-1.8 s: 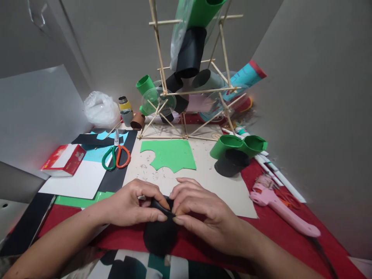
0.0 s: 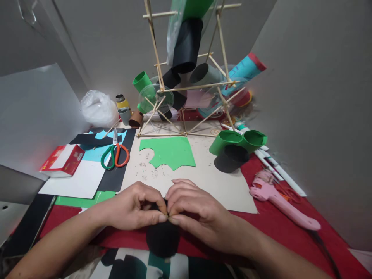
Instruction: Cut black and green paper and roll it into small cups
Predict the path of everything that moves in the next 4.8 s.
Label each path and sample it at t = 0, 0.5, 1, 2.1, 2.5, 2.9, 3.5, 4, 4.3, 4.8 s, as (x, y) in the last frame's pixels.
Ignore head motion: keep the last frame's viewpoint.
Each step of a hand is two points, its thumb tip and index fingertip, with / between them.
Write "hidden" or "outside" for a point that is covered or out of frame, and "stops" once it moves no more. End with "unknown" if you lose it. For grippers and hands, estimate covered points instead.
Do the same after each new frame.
black paper tube: (162, 235) (161, 233) (158, 236) (159, 225) (159, 226) (156, 229) (158, 229) (155, 235) (154, 241) (155, 240)
left hand: (167, 222)/(165, 221) (161, 220)/(162, 210) (163, 223)/(167, 214) (159, 221)/(159, 206) (159, 220)/(159, 207) (161, 218)/(159, 211) (161, 210)/(157, 208) (157, 213)/(158, 218) (158, 223)/(161, 218) (162, 231)/(160, 226)
right hand: (171, 218)/(174, 225) (174, 213)/(178, 225) (169, 220)/(174, 221) (170, 214)/(168, 215) (168, 215)/(165, 214) (170, 216)/(165, 212) (169, 215)/(163, 210) (165, 221)/(159, 217) (164, 224)/(160, 223) (165, 224)/(165, 231)

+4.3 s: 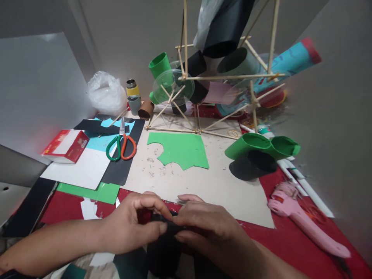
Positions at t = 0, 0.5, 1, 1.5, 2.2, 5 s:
black paper tube: (163, 250) (163, 248) (167, 238) (170, 244) (179, 254) (168, 233)
left hand: (168, 229)/(170, 223) (172, 238)/(169, 232) (172, 229)/(168, 229) (174, 226)/(168, 226) (173, 236)/(172, 222) (180, 226)/(177, 219)
right hand: (175, 232)/(171, 229) (176, 232)/(175, 238) (188, 219)/(177, 221) (185, 225)/(188, 242) (195, 230)/(196, 238) (188, 222)/(191, 225)

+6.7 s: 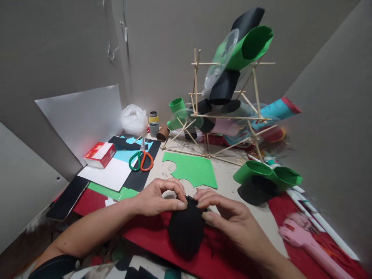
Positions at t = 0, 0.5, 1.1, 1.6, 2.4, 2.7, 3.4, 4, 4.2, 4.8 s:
black paper tube: (186, 229) (185, 219) (204, 212) (199, 213) (199, 162) (210, 160) (202, 171) (193, 180) (176, 160) (181, 184)
left hand: (189, 209)/(185, 209) (192, 219)/(187, 219) (191, 219)/(197, 221) (203, 205)/(202, 205) (186, 151)/(179, 156) (201, 150)/(194, 153) (204, 165)/(203, 162) (189, 166)/(188, 172) (173, 155)/(173, 152) (180, 173)/(180, 173)
right hand: (200, 212)/(200, 215) (198, 221)/(198, 227) (205, 198)/(197, 197) (211, 206)/(201, 211) (222, 179)/(217, 166) (222, 173)/(215, 176) (214, 183)/(214, 190) (216, 187)/(207, 193) (214, 173)/(203, 172) (181, 191)/(177, 191)

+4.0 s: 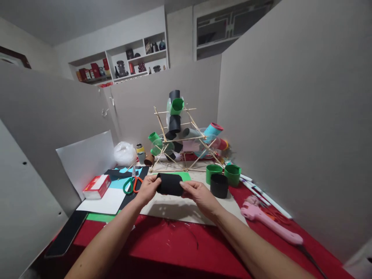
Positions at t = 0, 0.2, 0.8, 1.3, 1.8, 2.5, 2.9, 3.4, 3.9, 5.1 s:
black paper tube: (170, 184) (161, 177) (165, 192) (172, 198) (165, 185) (166, 188) (166, 194) (164, 193) (164, 193) (168, 192)
left hand: (165, 175)/(168, 181) (157, 173)/(158, 171) (163, 183)/(164, 184) (162, 187)/(164, 178) (156, 177)/(162, 183) (164, 190)/(170, 187) (162, 189)/(172, 189) (163, 195)/(171, 189) (163, 194)/(172, 189) (171, 188)/(175, 188)
right hand: (179, 182)/(180, 191) (181, 176)/(177, 179) (165, 196)/(162, 197) (174, 193)/(178, 195) (168, 187)/(168, 187) (177, 188)/(177, 187) (176, 191)/(178, 190) (176, 193)/(180, 188) (176, 192)/(178, 191) (177, 185)/(178, 195)

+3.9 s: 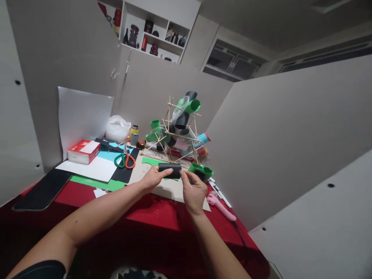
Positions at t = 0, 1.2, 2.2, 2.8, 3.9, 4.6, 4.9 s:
right hand: (182, 171)/(180, 172) (179, 167)/(175, 176) (177, 172)/(175, 179) (180, 172)/(178, 172) (173, 172)/(171, 178) (183, 165)/(177, 168) (182, 165)/(176, 168)

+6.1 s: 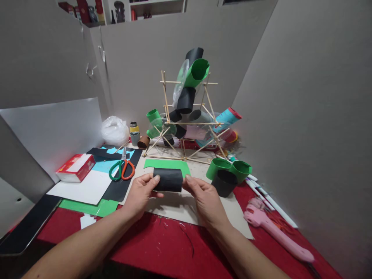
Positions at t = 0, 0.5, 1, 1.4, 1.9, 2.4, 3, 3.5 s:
black paper tube: (168, 180) (170, 184) (168, 176) (164, 184) (164, 186) (165, 188) (168, 186) (182, 174)
left hand: (163, 176)/(166, 181) (166, 179)/(170, 179) (162, 177)/(167, 175) (171, 186)/(174, 182) (170, 186)/(173, 183) (171, 187)/(175, 185) (171, 187)/(173, 187) (161, 183)/(161, 169)
right hand: (185, 176)/(179, 183) (171, 195)/(166, 194) (189, 178)/(187, 177) (179, 185)/(177, 185) (178, 189)/(177, 188) (179, 189)/(176, 195) (181, 180)/(182, 193) (199, 168)/(192, 175)

